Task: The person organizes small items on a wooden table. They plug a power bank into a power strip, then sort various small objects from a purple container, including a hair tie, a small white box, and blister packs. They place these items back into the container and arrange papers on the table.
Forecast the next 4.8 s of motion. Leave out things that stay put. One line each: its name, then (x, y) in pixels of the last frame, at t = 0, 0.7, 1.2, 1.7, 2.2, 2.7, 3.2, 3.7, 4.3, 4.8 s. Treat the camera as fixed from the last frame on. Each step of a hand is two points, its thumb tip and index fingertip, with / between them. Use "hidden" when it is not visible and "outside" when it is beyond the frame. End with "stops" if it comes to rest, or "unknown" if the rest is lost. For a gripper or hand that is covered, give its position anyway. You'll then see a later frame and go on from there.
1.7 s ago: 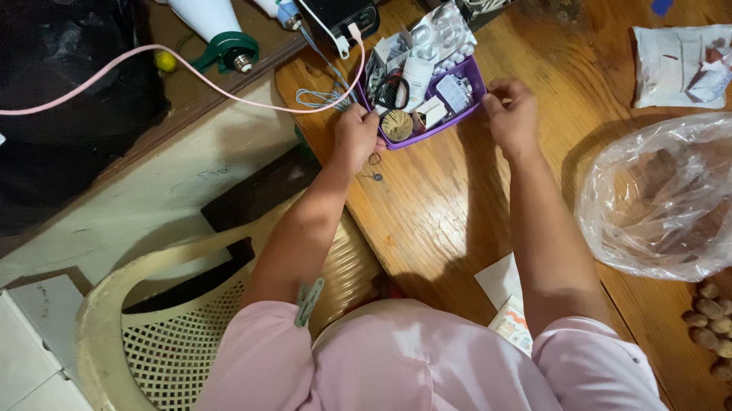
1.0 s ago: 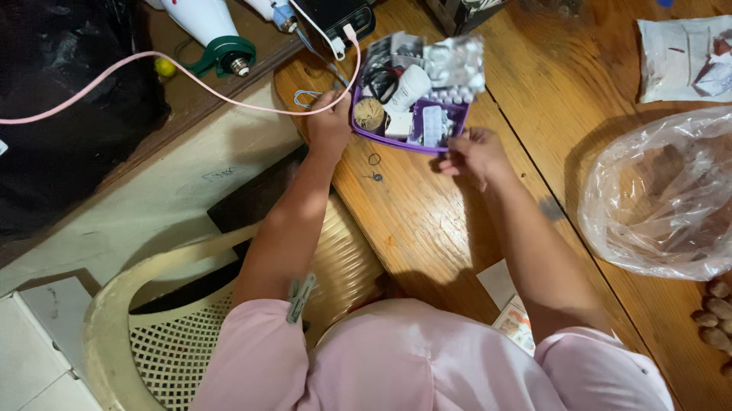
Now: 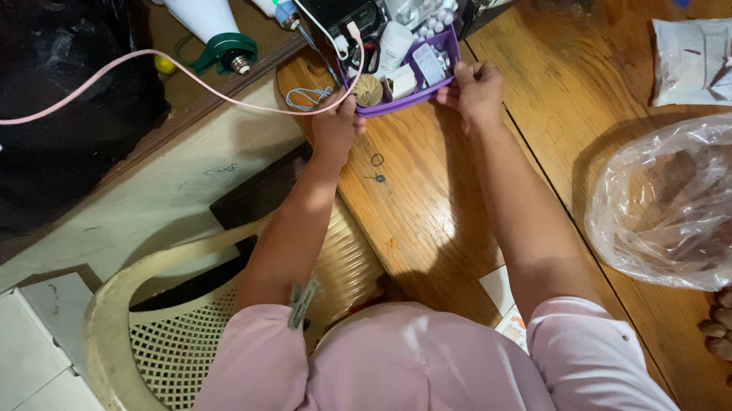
purple container of small items: (399, 64) (410, 50) (415, 54) (458, 131) (442, 145) (446, 142) stops
left hand: (352, 98)/(353, 88) (387, 88)/(371, 42) (410, 83)/(381, 19) (436, 161)/(436, 126) (432, 117)/(427, 80) (429, 111)/(425, 88) (430, 107)/(426, 92) (430, 105)/(426, 95) (433, 131)/(424, 77) (420, 122)/(404, 98)
right hand: (461, 62)/(463, 72) (463, 45)/(464, 55) (453, 60)/(453, 52) (516, 125)/(518, 115) (440, 93)/(440, 77) (439, 88)/(439, 81) (441, 96)/(440, 91) (449, 95)/(442, 93) (482, 96)/(480, 88) (462, 111)/(463, 98)

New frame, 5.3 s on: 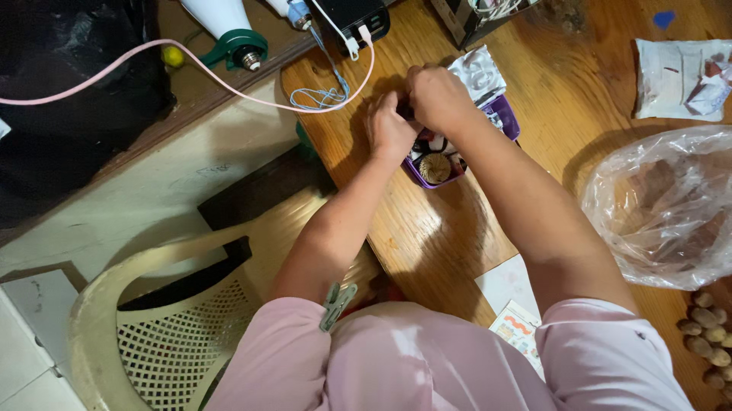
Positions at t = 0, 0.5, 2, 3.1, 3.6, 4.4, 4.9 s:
purple container of small items: (457, 135) (457, 137) (414, 70) (407, 66) (403, 65) (403, 41) (401, 31)
left hand: (422, 115)/(405, 97) (418, 115)/(407, 114) (371, 89)/(361, 67) (394, 109)/(354, 66) (393, 108)/(353, 66) (387, 83)/(354, 55) (379, 68)/(352, 47)
right hand: (418, 100)/(417, 88) (421, 115)/(416, 106) (472, 64)/(467, 55) (434, 22)/outside (431, 23)/(428, 8) (447, 64)/(455, 32) (438, 55)/(445, 17)

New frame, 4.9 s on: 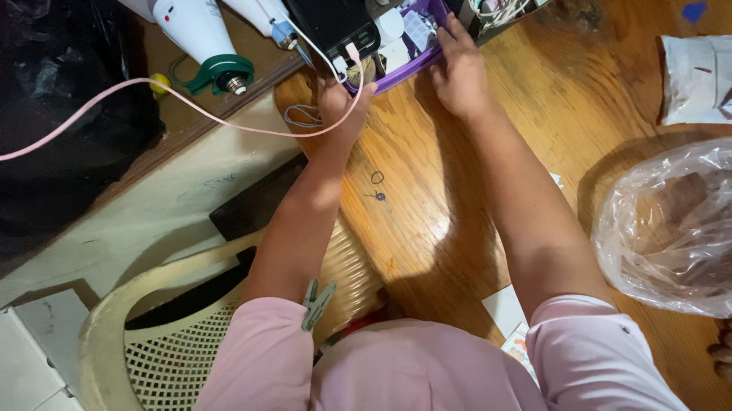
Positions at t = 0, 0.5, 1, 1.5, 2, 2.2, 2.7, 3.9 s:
white face mask packet: (698, 80) (698, 80) (698, 80) (698, 80) (698, 80) (698, 80) (698, 80) (496, 161)
crumpled paper wrapper: outside outside outside outside outside outside outside (538, 125)
left hand: (372, 86)/(344, 65) (375, 85)/(367, 85) (372, 115)/(327, 83) (374, 168)/(343, 137) (372, 169)/(354, 142) (381, 171)/(368, 142) (417, 173)/(415, 144) (492, 154)/(486, 116)
right hand: (435, 69)/(440, 30) (397, 83)/(421, 43) (404, 87)/(407, 71) (461, 151)/(458, 135) (542, 193)/(534, 179) (545, 191)/(540, 186) (605, 187)/(606, 187) (526, 160)/(529, 140)

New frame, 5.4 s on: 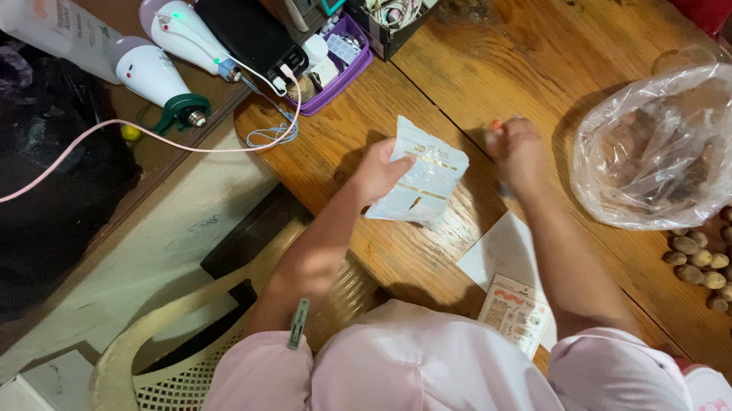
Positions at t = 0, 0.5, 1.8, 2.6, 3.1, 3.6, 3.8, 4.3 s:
white face mask packet: (420, 177) (438, 160) hidden hidden hidden hidden hidden hidden
crumpled paper wrapper: (496, 128) hidden hidden (535, 160) (517, 188) (551, 211) stops
colorful sticker sheet: (512, 316) (512, 316) (512, 316) (512, 316) (512, 316) (512, 316) (497, 342) (492, 341)
left hand: (414, 160)/(420, 152) (408, 154)/(414, 143) (323, 135)/(336, 124) (388, 167)/(392, 164) (439, 225)/(442, 215) (469, 311)/(469, 306) (469, 320)/(469, 312) (492, 328)/(490, 317)
right hand: (493, 135)/(496, 132) (475, 170)/(467, 152) unknown

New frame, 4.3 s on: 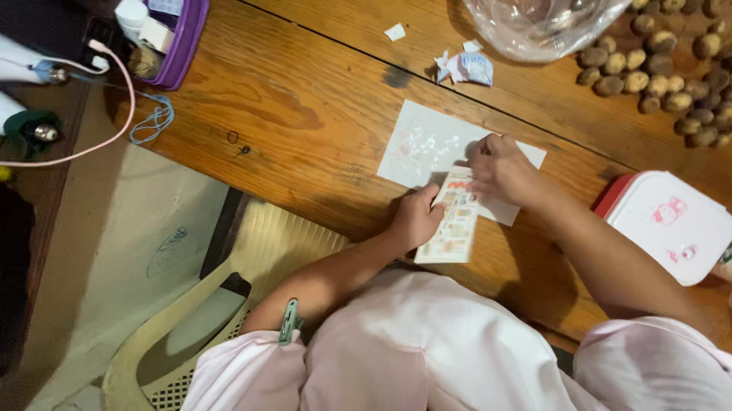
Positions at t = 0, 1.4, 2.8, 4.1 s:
crumpled paper wrapper: (465, 67) (465, 67) (465, 67) (482, 100)
colorful sticker sheet: (451, 217) outside outside outside
small white paper scrap: (395, 32) (395, 32) (395, 32) (464, 60)
left hand: (443, 204)/(439, 195) (241, 84)/(251, 79) (253, 85)/(259, 80) (464, 99)/(454, 51)
right hand: (476, 189)/(466, 160) outside unknown

